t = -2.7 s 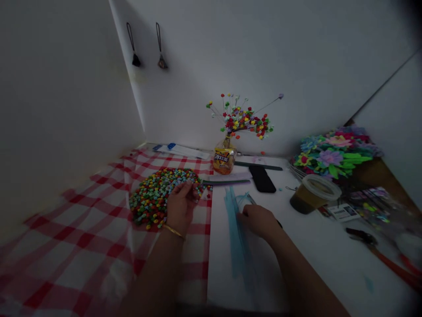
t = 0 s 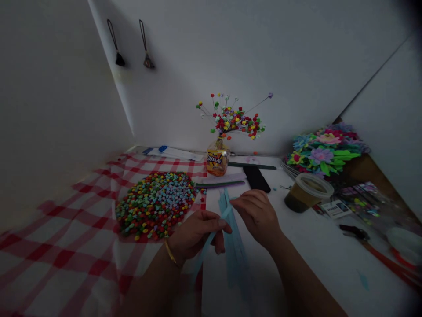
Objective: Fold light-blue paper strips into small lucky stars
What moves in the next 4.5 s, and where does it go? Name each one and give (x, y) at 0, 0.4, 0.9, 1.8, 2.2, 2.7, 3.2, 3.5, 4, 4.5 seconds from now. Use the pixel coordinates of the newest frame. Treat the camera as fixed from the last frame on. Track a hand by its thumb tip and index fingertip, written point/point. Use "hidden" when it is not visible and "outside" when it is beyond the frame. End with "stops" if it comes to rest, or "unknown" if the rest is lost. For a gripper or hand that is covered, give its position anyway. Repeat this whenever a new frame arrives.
light-blue paper strip: (218, 225) (218, 219) (222, 206) (224, 214) (219, 207) (230, 217) (226, 215) (225, 217) (225, 221) (225, 210)
left hand: (226, 220)/(231, 232) (222, 212)/(227, 214) (221, 207)/(226, 207) (223, 214)/(230, 214) (221, 208)/(225, 207) (233, 225)/(234, 234) (228, 214)/(227, 220) (226, 213)/(226, 221) (228, 216)/(226, 223) (225, 213)/(223, 213)
right hand: (237, 205)/(230, 203) (238, 199)/(235, 201) (230, 221)/(227, 225) (241, 199)/(236, 197) (223, 220)/(221, 229) (228, 211)/(236, 225) (229, 215)/(228, 214) (232, 214)/(229, 212) (232, 215)/(226, 218) (233, 211)/(232, 207)

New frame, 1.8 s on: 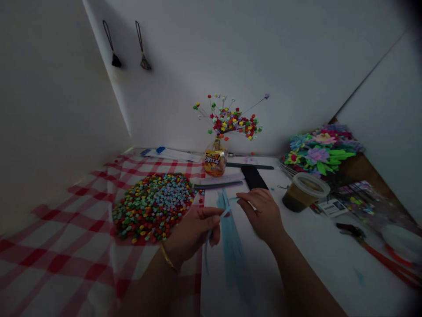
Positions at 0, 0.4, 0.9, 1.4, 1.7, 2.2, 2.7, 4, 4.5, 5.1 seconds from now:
light-blue paper strip: (222, 215) (217, 207) (228, 218) (224, 216) (223, 218) (223, 222) (223, 211) (222, 214) (226, 209) (226, 213)
left hand: (221, 215)/(228, 214) (219, 209)/(223, 208) (231, 225)/(232, 235) (226, 215)/(225, 221) (224, 213)/(224, 221) (225, 216)/(224, 223) (223, 214)/(221, 214) (222, 215)/(221, 215) (223, 216)/(219, 216) (225, 220)/(223, 213)
right hand: (239, 199)/(234, 197) (222, 221)/(219, 230) (227, 211)/(234, 226) (227, 216)/(226, 215) (230, 215)/(227, 212) (230, 216)/(224, 218) (231, 211)/(230, 208) (226, 216)/(229, 215) (235, 204)/(237, 206) (232, 209)/(234, 212)

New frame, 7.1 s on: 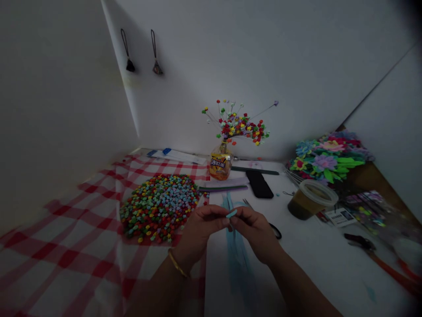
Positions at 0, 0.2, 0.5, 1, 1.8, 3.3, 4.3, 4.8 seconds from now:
left hand: (230, 221)/(227, 214) (228, 218)/(223, 213) (228, 218)/(224, 215) (231, 223)/(229, 214) (230, 219)/(227, 218) (232, 224)/(229, 224) (228, 217)/(225, 219) (230, 220)/(226, 222)

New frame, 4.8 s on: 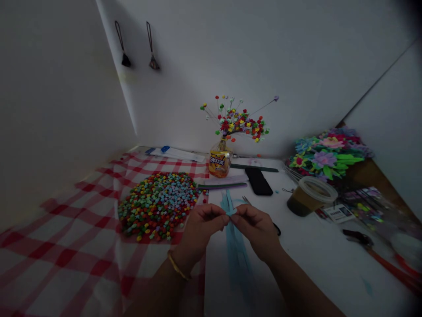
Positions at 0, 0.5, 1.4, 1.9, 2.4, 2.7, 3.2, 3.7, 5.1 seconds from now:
light-blue paper strip: (231, 213) (232, 215) (228, 215) (230, 215) (231, 215) (232, 217) (228, 218) (229, 215) (245, 217)
left hand: (229, 218)/(226, 219) (232, 220)/(228, 219) (227, 215)/(227, 220) (230, 219)/(226, 219) (230, 221)/(227, 221) (231, 221)/(229, 221) (228, 218)/(227, 220) (227, 219)/(228, 222) (234, 227)/(232, 221)

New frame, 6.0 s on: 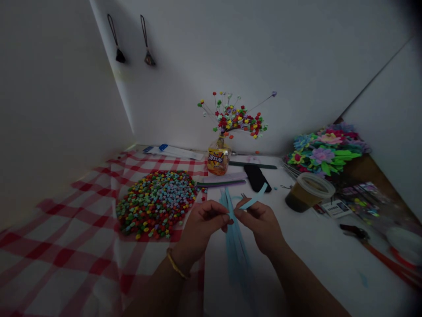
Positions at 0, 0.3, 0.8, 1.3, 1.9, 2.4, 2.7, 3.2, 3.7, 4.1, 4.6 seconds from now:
light-blue paper strip: (241, 208) (241, 212) (240, 209) (239, 208) (236, 210) (235, 224) (229, 216) (229, 217) (230, 205) (228, 205) (238, 207)
right hand: (235, 210)/(236, 215) (232, 215)/(234, 217) (232, 210)/(235, 213) (234, 209)/(235, 214) (232, 213)/(232, 219) (236, 217)/(227, 217) (231, 213)/(229, 210) (231, 216)/(230, 219) (230, 213)/(232, 216) (231, 213)/(231, 212) (237, 211)/(241, 215)

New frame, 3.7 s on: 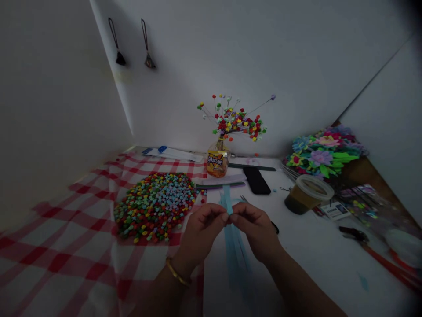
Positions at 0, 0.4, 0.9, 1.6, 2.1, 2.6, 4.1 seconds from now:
light-blue paper strip: (229, 208) (228, 208) (238, 210) (238, 210) (239, 211) (240, 211) (227, 205)
right hand: (230, 216)/(232, 219) (231, 215)/(231, 215) (236, 213)/(241, 217) (233, 215)/(239, 219) (235, 214)/(239, 220) (235, 216)/(238, 222) (232, 216)/(234, 220)

